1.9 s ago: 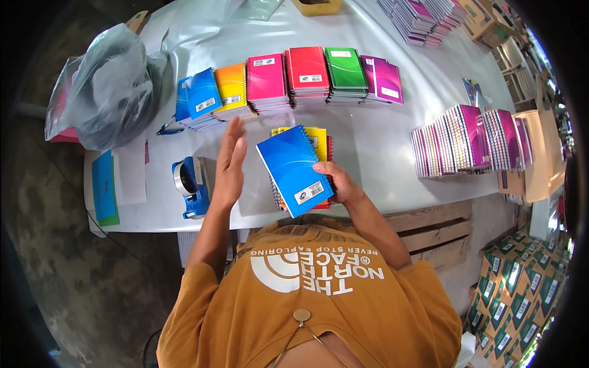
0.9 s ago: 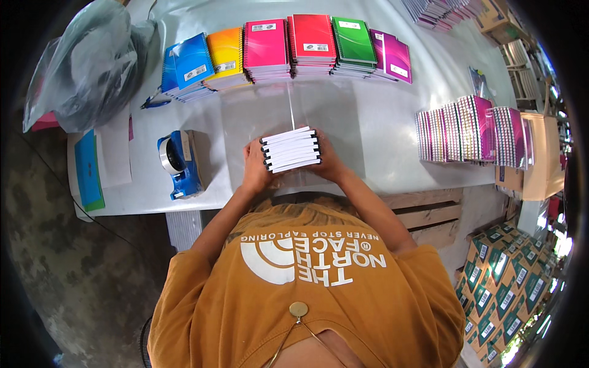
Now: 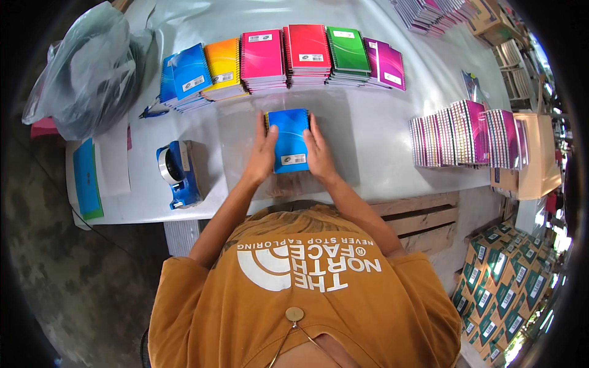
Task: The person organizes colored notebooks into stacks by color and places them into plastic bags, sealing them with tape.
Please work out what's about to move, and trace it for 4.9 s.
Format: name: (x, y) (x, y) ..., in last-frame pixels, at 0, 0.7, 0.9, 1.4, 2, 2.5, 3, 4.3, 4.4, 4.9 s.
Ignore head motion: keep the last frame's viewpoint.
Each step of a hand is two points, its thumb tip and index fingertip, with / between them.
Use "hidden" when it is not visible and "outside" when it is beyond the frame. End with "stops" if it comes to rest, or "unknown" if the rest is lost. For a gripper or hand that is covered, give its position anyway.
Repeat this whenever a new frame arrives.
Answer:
left hand: (275, 127)/(260, 114) (258, 152)/(250, 139) (252, 143)/(232, 138) (247, 148)/(240, 143) (243, 155)/(239, 151) (244, 163)/(246, 175) (244, 169)/(247, 180) (240, 171)/(244, 176) (241, 172)/(245, 176) (239, 174)/(241, 182)
right hand: (303, 132)/(314, 113) (333, 139)/(341, 126) (332, 138)/(341, 126) (340, 126)/(344, 118) (334, 128)/(340, 129) (338, 150)/(348, 161) (290, 183)/(294, 183) (308, 180)/(321, 172) (298, 187)/(312, 176) (288, 197)/(293, 188)

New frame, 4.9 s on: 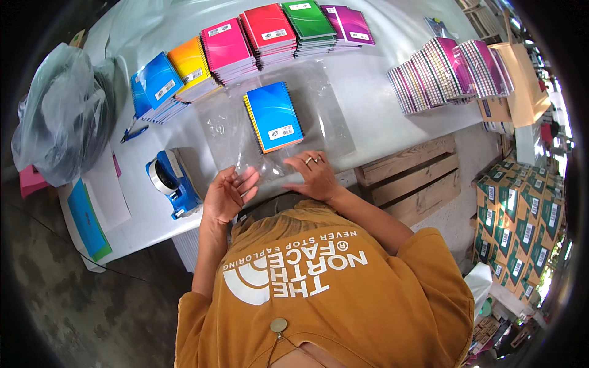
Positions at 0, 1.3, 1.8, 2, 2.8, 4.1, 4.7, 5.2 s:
bundle of spiral notebooks with blue cover: (273, 117) (273, 117) (273, 117) (268, 118) (265, 132) (266, 136) (251, 118) (245, 112)
clear plastic wrapping sheet: (273, 127) (276, 128) (275, 121) (271, 124) (268, 136) (268, 140) (250, 116) (244, 109)
left hand: (232, 168)/(236, 175) (225, 139)/(215, 146) (252, 140)/(245, 145) (269, 132)/(265, 134) (291, 179)/(271, 149) (264, 129)/(247, 136) (244, 126)/(217, 110) (279, 130)/(245, 105)
right hand: (287, 178)/(289, 167) (329, 99)/(334, 96) (305, 108)/(315, 112) (279, 119)/(286, 123) (268, 144)/(276, 142) (276, 146)/(247, 117) (258, 120)/(263, 75) (255, 120)/(256, 86)

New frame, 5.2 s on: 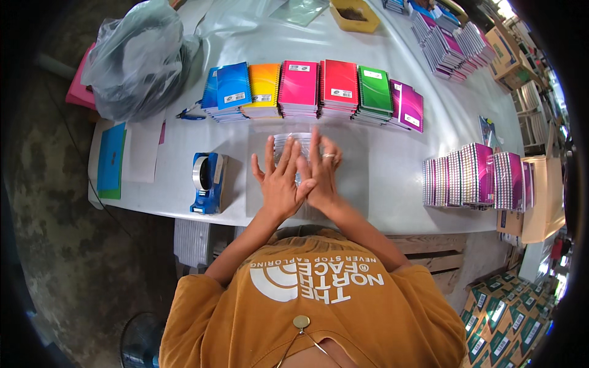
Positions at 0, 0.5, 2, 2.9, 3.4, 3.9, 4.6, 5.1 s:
bundle of spiral notebooks with blue cover: (293, 150) (294, 149) (296, 149) (291, 143) (299, 156) (316, 153) (285, 150) (288, 143)
clear plastic wrapping sheet: (293, 147) (295, 146) (292, 150) (290, 146) (295, 161) (315, 156) (285, 152) (287, 142)
left hand: (313, 178)/(295, 144) (294, 156)/(298, 143) (271, 146)/(278, 161) (284, 169)/(259, 129) (273, 177)/(268, 146) (297, 181)/(287, 138) (280, 152)/(260, 115) (278, 155)/(260, 133)
right hand: (297, 160)/(311, 132) (303, 154)/(305, 143) (302, 162)/(299, 159) (310, 172)/(316, 125) (308, 194)/(298, 160) (350, 124)/(329, 119) (282, 170)/(304, 126) (290, 140)/(296, 122)

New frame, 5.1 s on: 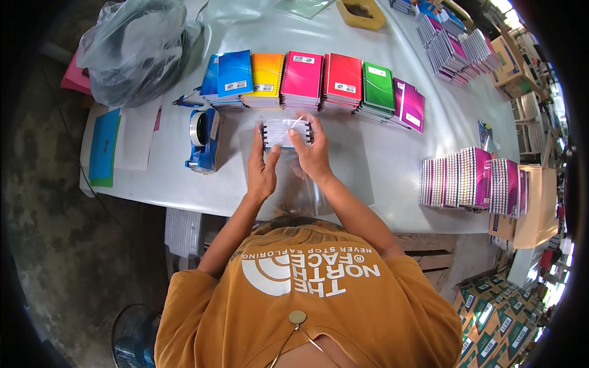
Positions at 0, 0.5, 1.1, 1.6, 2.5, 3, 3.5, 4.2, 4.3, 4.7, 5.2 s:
bundle of spiral notebooks with blue cover: (286, 135) (285, 132) (284, 134) (294, 129) (285, 130) (283, 136) (275, 141) (495, 176) stops
clear plastic wrapping sheet: (286, 134) (285, 130) (284, 132) (296, 125) (284, 128) (283, 134) (275, 141) (495, 177) (495, 177) hidden hidden
left hand: (277, 147)/(259, 123) (294, 156)/(285, 127) (266, 88)/(274, 82) (284, 133)/(289, 125) (190, 186)/(193, 186) (284, 143)/(281, 163) (278, 160)/(272, 133) (443, 138)/(467, 121) (414, 117)/(430, 99) (323, 184)/(307, 151) (295, 179)/(281, 149)
right hand: (290, 132)/(297, 114) (290, 136)/(312, 111) (289, 148)/(285, 133) (292, 140)/(293, 130) (291, 141)/(292, 140) (291, 147)/(289, 134) (299, 150)/(297, 123) (471, 224)/(487, 220) (451, 213)/(463, 209) (346, 171)/(353, 152) (342, 181)/(350, 156)

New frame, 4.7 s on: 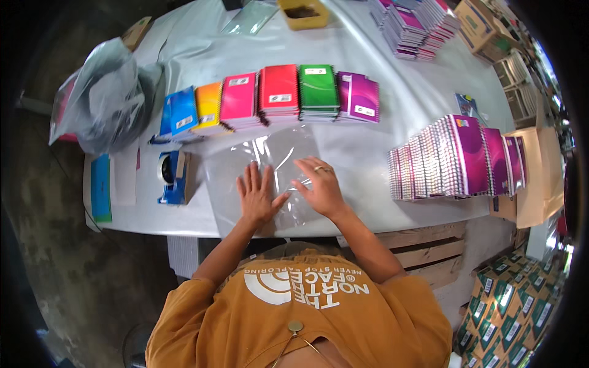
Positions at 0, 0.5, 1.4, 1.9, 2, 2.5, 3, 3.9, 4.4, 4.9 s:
purple spiral notebook: (364, 99) (364, 99) (396, 104) (323, 146) (311, 168) (283, 176) (285, 177) (279, 171) (275, 167) (275, 167)
green spiral notebook: (318, 86) (318, 86) (320, 89) (293, 96) (296, 148) (271, 171) (266, 169) (267, 173) hidden hidden
green spiral notebook: hidden hidden hidden hidden hidden hidden (266, 167) (260, 161) (247, 169) (247, 169)
left hand: (287, 195)/(265, 166) (260, 194)/(242, 169) (324, 111)/(327, 96) (275, 132)/(284, 114) (273, 170)/(288, 158) (256, 202)/(266, 186) (253, 195)/(254, 174) (257, 184)/(241, 172) (265, 143)/(259, 121) (255, 93)/(252, 80)
right hand: (298, 180)/(301, 159) (305, 189)/(309, 162) (411, 114)/(411, 107) (350, 140)/(337, 130) (331, 141)/(312, 134) (288, 168)/(283, 157) (284, 179)/(284, 164) (299, 164)/(298, 157) (302, 179)/(308, 163) (303, 175)/(299, 163)

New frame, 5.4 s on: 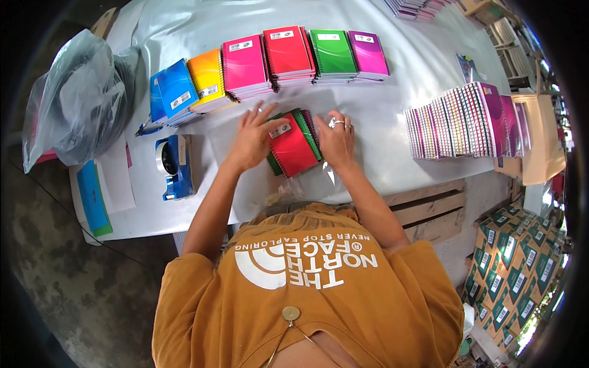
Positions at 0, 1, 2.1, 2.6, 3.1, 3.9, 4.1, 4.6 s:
purple spiral notebook: (310, 127) (303, 148) hidden hidden hidden hidden hidden hidden
green spiral notebook: (306, 135) (296, 151) (261, 172) hidden hidden hidden hidden hidden
red spiral notebook: (292, 144) (280, 156) (266, 160) (266, 160) hidden hidden hidden hidden
pink spiral notebook: (245, 63) (245, 63) (291, 152) (288, 152) (297, 144) (303, 152) (301, 159) hidden
blue spiral notebook: (177, 88) (177, 88) (172, 86) (176, 91) (273, 160) (260, 146) hidden hidden
yellow spiral notebook: (207, 76) (207, 76) (207, 76) (207, 76) (207, 76) (280, 155) (270, 167) (283, 168)
left hand: (271, 140)/(286, 122) (261, 131)/(246, 112) (201, 104)/(192, 85) (172, 100)/(169, 87) (249, 144)/(270, 129) (272, 165)/(250, 143) (272, 177)/(251, 141) (283, 174)/(275, 148)
right hand: (322, 130)/(320, 119) (298, 176)/(307, 140) (304, 158)/(303, 160) (302, 167)/(312, 165) (302, 164)/(309, 138) (284, 146)/(288, 144) (275, 173)/(283, 145) (284, 167)/(287, 139)

